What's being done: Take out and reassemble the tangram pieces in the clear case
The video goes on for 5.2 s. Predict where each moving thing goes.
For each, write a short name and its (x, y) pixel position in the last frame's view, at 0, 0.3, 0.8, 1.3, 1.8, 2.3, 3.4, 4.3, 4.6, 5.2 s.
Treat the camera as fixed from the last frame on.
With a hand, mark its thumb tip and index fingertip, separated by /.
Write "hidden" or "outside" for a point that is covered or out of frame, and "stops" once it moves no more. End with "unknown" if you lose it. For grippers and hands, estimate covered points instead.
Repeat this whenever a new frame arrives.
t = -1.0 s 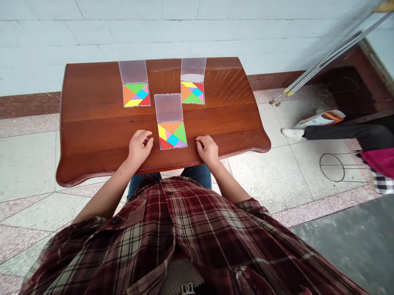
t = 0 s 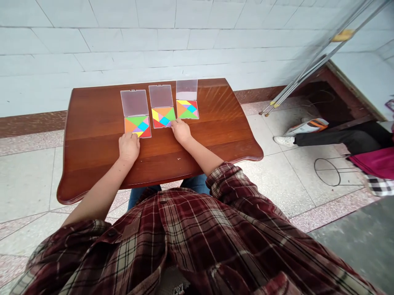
clear plastic tangram case: (136, 116) (146, 130) (156, 139) (160, 140) (160, 140) (165, 139) stops
yellow parallelogram piece: (137, 134) (149, 150) (158, 159) (161, 161) (159, 162) (161, 161) (187, 147) stops
small purple triangle piece: (137, 129) (148, 145) (158, 154) (162, 155) hidden hidden hidden (191, 145) stops
large orange triangle piece: (129, 126) (139, 143) (149, 151) (154, 153) (153, 152) (156, 152) (156, 154) (158, 154) (158, 154) (156, 152)
blue square piece: (143, 126) (155, 141) (164, 150) (169, 151) (170, 148) hidden hidden (173, 151) (171, 151) hidden
large green triangle piece: (137, 120) (146, 135) (156, 144) (162, 145) (162, 144) (165, 144) stops
small pink triangle piece: (147, 120) (158, 135) (167, 143) (172, 144) (172, 144) (176, 145) (176, 145) (176, 145) hidden hidden
medium red triangle piece: (148, 133) (159, 149) (169, 157) (172, 159) hidden hidden hidden (177, 160) (174, 163) hidden
left hand: (138, 140)/(139, 140) (151, 157)/(151, 158) (159, 165)/(159, 167) (154, 165)/(156, 162) (159, 165)/(157, 159) (158, 165)/(156, 159) stops
right hand: (173, 127)/(171, 128) (174, 121)/(171, 121) (178, 128)/(173, 127) (175, 154)/(171, 148) (162, 164)/(161, 157) (166, 160)/(166, 160) (167, 156)/(168, 155) (194, 144)/(191, 143) (172, 153)/(168, 148) (163, 156)/(160, 155)

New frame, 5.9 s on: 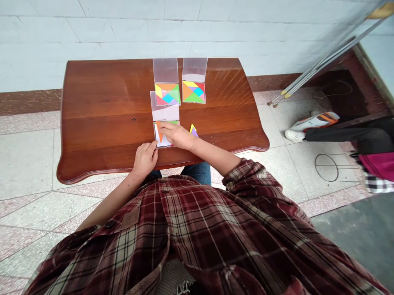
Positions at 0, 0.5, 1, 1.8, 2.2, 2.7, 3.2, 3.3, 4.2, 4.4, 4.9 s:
large orange triangle piece: (161, 134) (208, 129) (208, 133) stops
blue square piece: hidden (174, 133) (174, 134) (202, 128) stops
large green triangle piece: (174, 123) (166, 127) (166, 127) (166, 127) (166, 127) (162, 128) (163, 123) (176, 112) (208, 122) (206, 122) (209, 121)
small pink triangle piece: hidden (178, 129) (178, 129) (178, 129) (178, 129) (178, 129) (178, 129) (178, 129) (178, 129) (178, 129) (184, 124)
left hand: (155, 150)/(158, 143) (156, 150)/(159, 150) (158, 152)/(159, 153) stops
right hand: (165, 132)/(157, 135) (210, 126)/(209, 126) (171, 139)/(174, 127) (204, 126)/(203, 125) (180, 129)/(180, 126) (167, 134)/(168, 129) (169, 119)/(169, 121) (184, 110)/(180, 112) (216, 119)/(212, 119) (210, 117)/(207, 116) (178, 128)/(176, 126)

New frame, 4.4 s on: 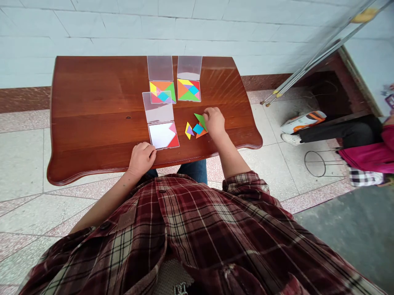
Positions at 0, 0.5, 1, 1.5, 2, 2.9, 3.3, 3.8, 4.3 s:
small pink triangle piece: (173, 128) (179, 123) (185, 119) (188, 120) stops
medium red triangle piece: (175, 143) (175, 143) (175, 143) (174, 143) (174, 142) (214, 120) stops
right hand: (205, 116)/(202, 114) (173, 127)/(171, 124) (191, 118)/(184, 119) (179, 146)/(171, 142) (178, 142)/(178, 141) (217, 121)/(216, 119) (192, 129)/(193, 124) stops

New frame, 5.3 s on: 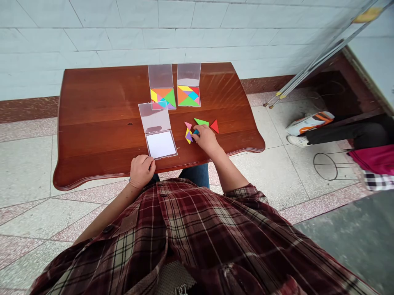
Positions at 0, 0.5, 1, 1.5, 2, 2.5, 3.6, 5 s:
medium red triangle piece: (215, 126) (215, 126) (214, 124) (216, 123) (217, 125) (151, 141) (150, 138) (149, 137)
right hand: (193, 135)/(192, 130) (201, 132)/(198, 128) (217, 127)/(218, 124) (211, 125)/(217, 123) (213, 124)/(217, 126) (155, 137)/(154, 133) (159, 136)/(153, 135) (202, 125)/(207, 121)

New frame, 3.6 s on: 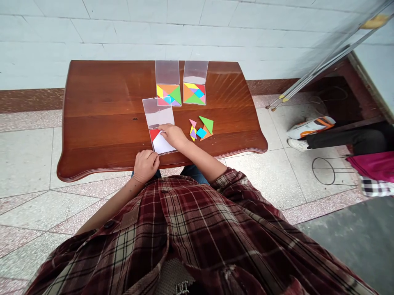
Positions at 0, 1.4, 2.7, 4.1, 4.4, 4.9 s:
large green triangle piece: (208, 124) (207, 119) (178, 133) (171, 136) stops
right hand: (163, 132)/(157, 131) (206, 124)/(211, 120) (177, 131)/(178, 131) (168, 139)/(169, 133) (168, 141)/(166, 134) (168, 140)/(168, 137)

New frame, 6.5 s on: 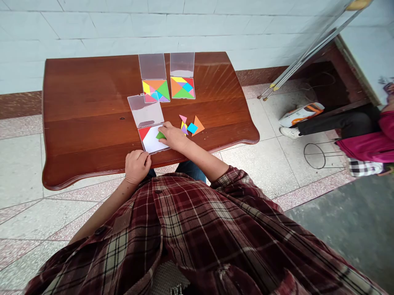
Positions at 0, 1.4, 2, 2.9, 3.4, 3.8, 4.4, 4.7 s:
large orange triangle piece: (199, 125) (196, 124) (203, 128) (156, 144) (158, 147) stops
right hand: (161, 140)/(159, 133) (192, 131)/(199, 123) (202, 125)/(208, 128) (156, 137)/(152, 142) (157, 139)/(154, 144) (156, 139)/(154, 144) (157, 141)/(154, 146) (158, 134)/(151, 135)

